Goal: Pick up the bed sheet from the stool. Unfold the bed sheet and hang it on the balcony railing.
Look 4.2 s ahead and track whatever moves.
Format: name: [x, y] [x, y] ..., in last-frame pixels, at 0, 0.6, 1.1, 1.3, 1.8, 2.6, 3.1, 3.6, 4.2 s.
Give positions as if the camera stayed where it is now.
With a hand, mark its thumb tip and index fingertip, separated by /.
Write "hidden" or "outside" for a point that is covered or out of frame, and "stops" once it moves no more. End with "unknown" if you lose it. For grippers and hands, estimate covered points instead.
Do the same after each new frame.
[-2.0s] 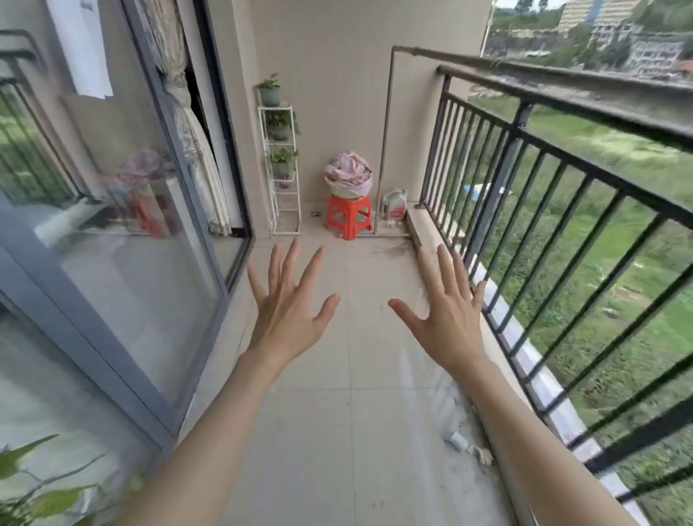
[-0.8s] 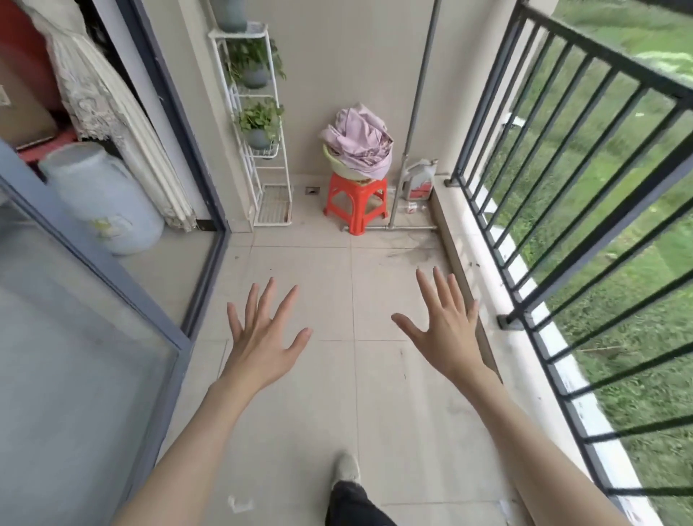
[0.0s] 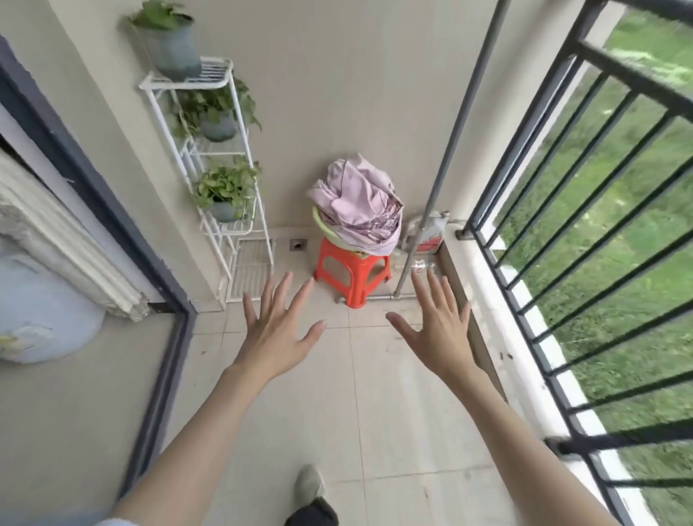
pink floral bed sheet: [357, 204] [357, 204] [357, 204] [357, 204] [361, 198] [364, 193] [363, 186] [366, 144] [384, 34]
left hand: [321, 318]/[308, 275] [340, 210]/[333, 190] [346, 195]/[342, 185] [349, 196]/[346, 190] [347, 202]/[339, 197] [360, 188]/[361, 197] [382, 187]/[380, 201] [375, 122]/[377, 121] outside
right hand: [388, 312]/[415, 265] [386, 200]/[401, 182] [381, 189]/[394, 181] [378, 203]/[392, 202] [394, 222]/[384, 236] [387, 212]/[383, 220] [379, 196]/[375, 202] [379, 118]/[379, 132] outside

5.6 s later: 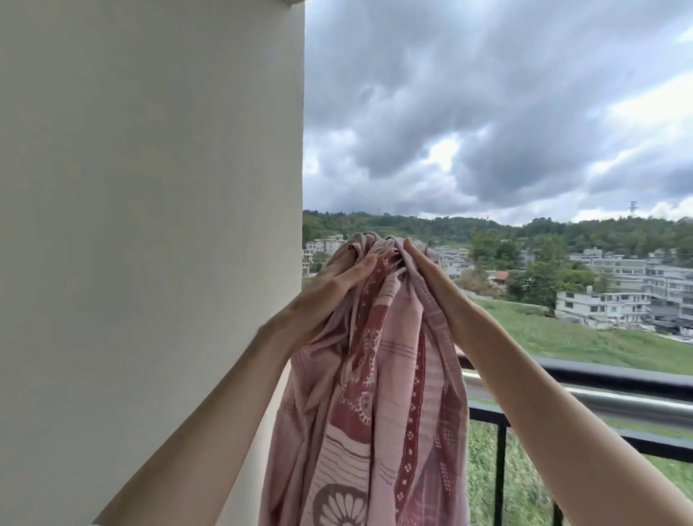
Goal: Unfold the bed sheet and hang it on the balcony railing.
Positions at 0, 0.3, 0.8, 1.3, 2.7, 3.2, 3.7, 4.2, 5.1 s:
pink floral bed sheet: [374, 385] [376, 391] [331, 402] [346, 412] [516, 433] [498, 456] [489, 445] [495, 469] [501, 522]
left hand: [381, 253]/[377, 238] [375, 291]/[360, 271] [316, 310]/[315, 301] [341, 319]/[339, 291] [507, 304]/[485, 307] [450, 282]/[432, 312] [372, 277]/[381, 296] [377, 317]/[375, 324] [416, 360]/[409, 363]
right hand: [398, 242]/[381, 258] [405, 263]/[396, 272] [341, 272]/[341, 303] [363, 278]/[345, 308] [565, 288]/[573, 328] [476, 327]/[481, 324] [428, 343]/[454, 377] [435, 349]/[455, 378] [595, 428]/[650, 427]

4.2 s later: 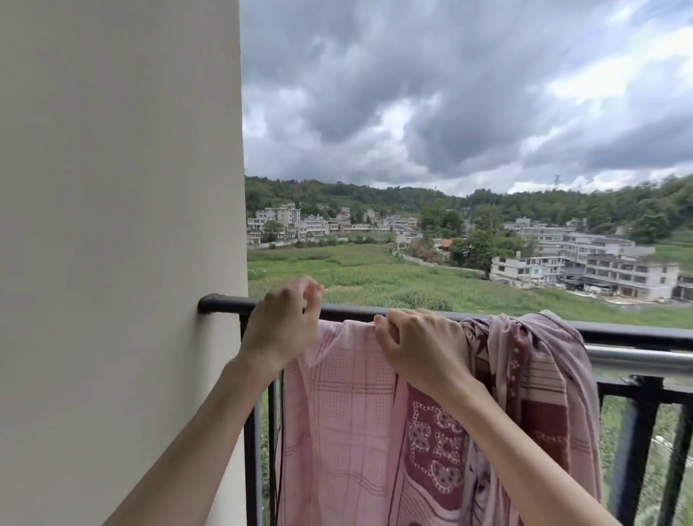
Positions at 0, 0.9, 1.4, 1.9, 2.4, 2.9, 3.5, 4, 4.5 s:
pink floral bed sheet: [433, 423] [437, 471] [432, 463] [469, 472] [505, 481] [567, 478] [666, 499] outside [669, 509]
left hand: [320, 283]/[319, 290] [360, 326]/[354, 329] [359, 326]/[354, 331] [365, 326]/[352, 337] [404, 334]/[402, 329] [598, 348]/[552, 337] [592, 343]/[550, 352] [575, 344]/[547, 355] [578, 344]/[547, 357]
right hand: [379, 313]/[397, 341] [522, 378]/[567, 372] [472, 370]/[471, 374] [605, 344]/[608, 356] [645, 373]/[642, 383] [670, 389]/[675, 397] outside outside outside

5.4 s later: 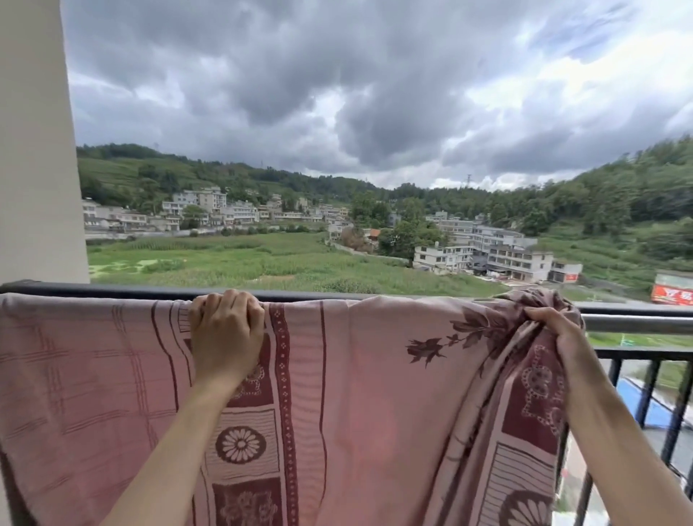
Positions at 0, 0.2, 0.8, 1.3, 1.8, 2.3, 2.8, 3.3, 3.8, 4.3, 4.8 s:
pink floral bed sheet: [314, 410] [329, 415] [434, 416] [467, 393] [579, 407] [652, 414] [687, 413] outside outside outside outside
left hand: [251, 300]/[250, 317] [263, 306]/[261, 296] [416, 318]/[376, 303] [563, 312]/[536, 303] [540, 311]/[525, 321] [644, 313]/[613, 299] outside/[660, 325] [684, 317]/[648, 325] outside outside outside
right hand: [521, 309]/[513, 309] [496, 319]/[484, 324] [542, 322]/[532, 322] [588, 328]/[558, 327] outside/[676, 334] outside outside outside outside outside outside

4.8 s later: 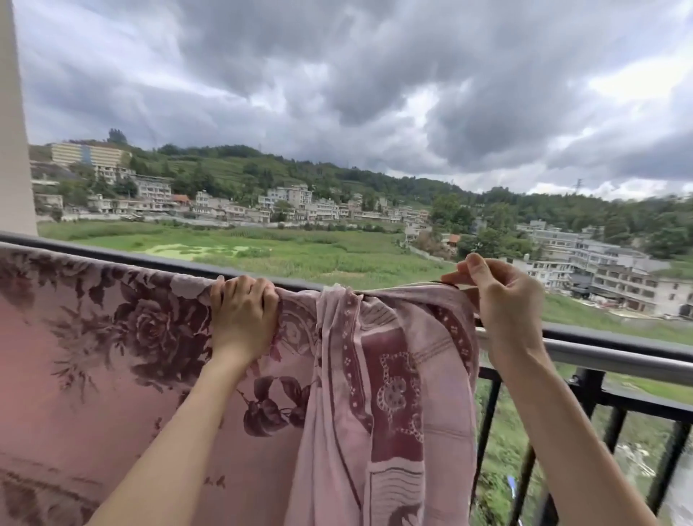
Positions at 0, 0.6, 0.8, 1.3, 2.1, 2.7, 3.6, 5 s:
pink floral bed sheet: [238, 396] [227, 398] [243, 403] [276, 434] [401, 369] outside outside [213, 361]
left hand: [268, 288]/[267, 300] [313, 306]/[319, 289] [406, 330]/[401, 332] [408, 323]/[412, 334] [548, 240]/[543, 247] outside outside outside
right hand: [466, 252]/[454, 264] [420, 344]/[411, 351] [435, 334]/[430, 336] [457, 344]/[450, 368] [526, 239]/[505, 241] outside outside outside

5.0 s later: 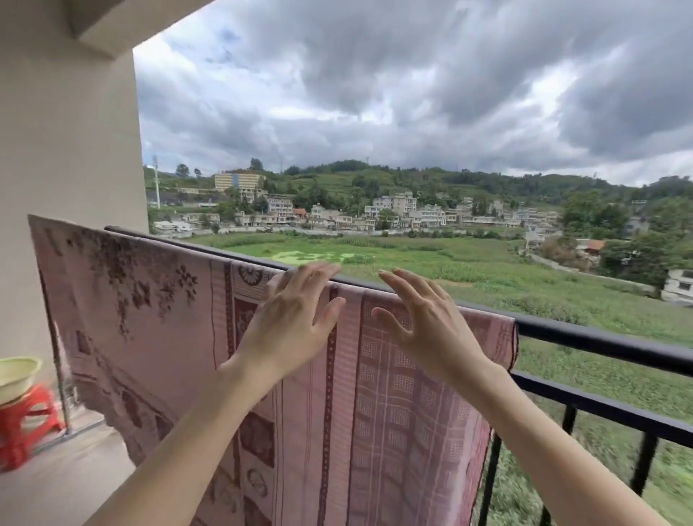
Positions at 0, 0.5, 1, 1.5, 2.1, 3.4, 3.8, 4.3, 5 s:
pink floral bed sheet: [233, 374] [233, 374] [233, 374] [233, 374] [233, 374] [27, 232] [20, 231] [28, 249] [91, 325]
left hand: [342, 299]/[340, 261] outside outside outside outside [27, 213]/[29, 214] [22, 211]/[25, 212] [24, 252]/[22, 249] [49, 348]/[50, 349]
right hand: [372, 308]/[379, 264] [45, 323]/[60, 276] outside outside outside [24, 210]/[26, 216] [21, 208]/[27, 212] [27, 260]/[32, 252] [48, 363]/[59, 356]

